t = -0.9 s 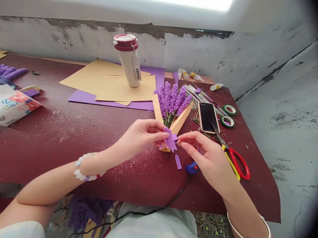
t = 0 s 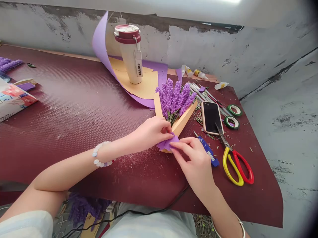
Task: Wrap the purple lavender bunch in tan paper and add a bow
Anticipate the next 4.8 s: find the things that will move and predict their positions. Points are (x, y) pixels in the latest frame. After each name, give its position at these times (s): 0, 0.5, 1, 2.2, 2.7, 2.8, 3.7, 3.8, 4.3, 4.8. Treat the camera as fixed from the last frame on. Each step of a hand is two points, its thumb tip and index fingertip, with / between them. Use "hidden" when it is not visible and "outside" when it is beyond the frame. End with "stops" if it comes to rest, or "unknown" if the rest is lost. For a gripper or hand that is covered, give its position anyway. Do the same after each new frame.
small purple paper strip: hidden hidden hidden (140, 120) (153, 118) stops
small purple paper strip: hidden hidden (185, 167) (181, 164) (178, 160) (176, 158) (175, 154) (175, 152) (170, 151) (169, 150)
left hand: (173, 136)/(169, 137) (166, 129)/(166, 128) (163, 138)/(151, 151) (143, 126)/(142, 121) (179, 166)/(171, 180) (180, 162)/(173, 177) (166, 147)/(177, 145) (166, 145)/(176, 146) (169, 142)/(173, 143) (165, 147)/(166, 148)
right hand: (175, 147)/(171, 145) (173, 149)/(165, 146) (188, 160)/(191, 154) (182, 156)/(186, 161) (181, 149)/(184, 157) (180, 151)/(180, 151) (182, 157)/(178, 161) (181, 156)/(178, 159) (173, 157)/(169, 161) (171, 154)/(168, 157)

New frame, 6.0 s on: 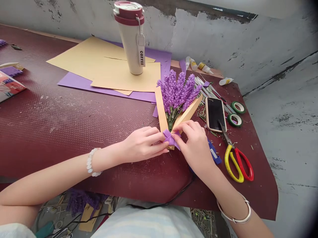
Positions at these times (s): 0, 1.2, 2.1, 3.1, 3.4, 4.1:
small purple paper strip: (156, 112) (156, 112) (155, 108) (184, 141) (182, 140) (198, 150)
small purple paper strip: (169, 137) (169, 136) (191, 138) (181, 148) (199, 138) (199, 138)
left hand: (168, 149)/(169, 145) (172, 143)/(166, 142) (152, 111)/(150, 114) (183, 148)/(181, 149) (181, 138)/(179, 146) (195, 144)/(189, 146)
right hand: (173, 134)/(174, 134) (169, 141)/(171, 137) (194, 139)/(197, 132) (179, 143)/(183, 144) (229, 143)/(228, 143) unknown

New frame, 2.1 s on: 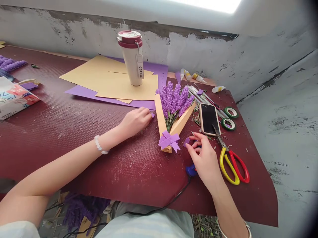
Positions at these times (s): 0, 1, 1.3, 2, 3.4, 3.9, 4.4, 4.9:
scissors with red and yellow handles: (226, 150) (226, 150) (226, 147) hidden (200, 174) (200, 174) (198, 173) (196, 177)
small purple paper strip: (152, 114) (174, 141) (171, 139) (181, 143) (196, 134) (195, 135) stops
small purple paper strip: (187, 141) (175, 150) (193, 140) stops
left hand: (149, 117)/(148, 120) (176, 149)/(175, 149) (173, 140)/(172, 147) (184, 143)/(180, 146) (202, 138)/(194, 141) (201, 139)/(193, 144) (199, 134)/(190, 144) (197, 135)/(187, 146)
right hand: (188, 142)/(191, 135) (171, 143)/(176, 145) (221, 144)/(222, 145) unknown

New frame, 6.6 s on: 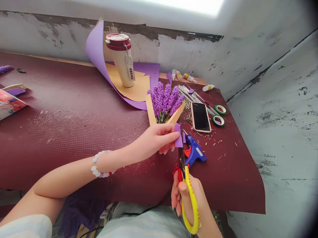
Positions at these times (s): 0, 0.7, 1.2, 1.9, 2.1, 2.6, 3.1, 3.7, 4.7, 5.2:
scissors with red and yellow handles: (183, 169) (185, 167) (184, 164) (215, 143) stops
blue hot glue gun: (195, 150) (195, 150) (195, 150) (195, 150) (195, 150) (193, 149) (184, 156) (199, 174) (207, 166) (199, 175)
small purple paper strip: (178, 136) (179, 137) (180, 139) (151, 129) (152, 149) (159, 161) (161, 149) (161, 146) (155, 153) (159, 155)
small purple paper strip: (184, 138) (184, 138) (184, 138) (184, 138) (184, 138) (184, 138) (173, 142) (172, 146) (142, 123) (142, 123)
left hand: (183, 135)/(173, 145) (186, 135)/(175, 146) (187, 138)/(176, 148) (155, 135)/(154, 135) (155, 146)/(159, 149) (160, 162)/(163, 166) (171, 156)/(168, 151) (170, 149)/(169, 151) (156, 150)/(152, 156) (163, 152)/(159, 160)
right hand: (178, 179)/(173, 187) (196, 188)/(173, 183) (179, 170)/(172, 180) (218, 150)/(222, 154) (193, 154)/(201, 175) (190, 156)/(193, 171) (183, 166)/(176, 157) (192, 176)/(185, 168) (193, 168)/(192, 170) (183, 175)/(186, 183)

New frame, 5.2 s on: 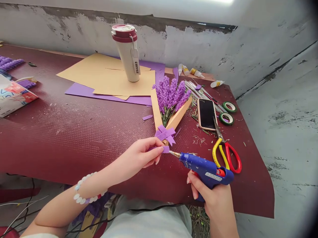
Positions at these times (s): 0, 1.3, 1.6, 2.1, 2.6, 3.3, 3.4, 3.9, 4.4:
blue hot glue gun: (206, 171) (204, 170) (206, 172) (205, 171) (205, 173) (213, 171) (213, 164) (182, 154) (181, 152)
small purple paper strip: (164, 150) (165, 150) (165, 150) (164, 150) (164, 149) (166, 158) (165, 157) (152, 153) (161, 154)
left hand: (168, 147)/(164, 155) (166, 147)/(165, 155) (165, 147)/(163, 157) (164, 147)/(162, 159) (164, 146)/(160, 158) (165, 154)/(165, 164) (165, 154)/(164, 162) (155, 159)/(158, 157) (165, 174)/(166, 151)
right hand: (188, 171)/(190, 180) (188, 173)/(196, 192) (188, 172)/(195, 191) (189, 172)/(198, 198) (189, 173)/(199, 199) (194, 165)/(197, 179) (199, 163)/(202, 163) (183, 166)/(187, 153) (173, 166)/(168, 162)

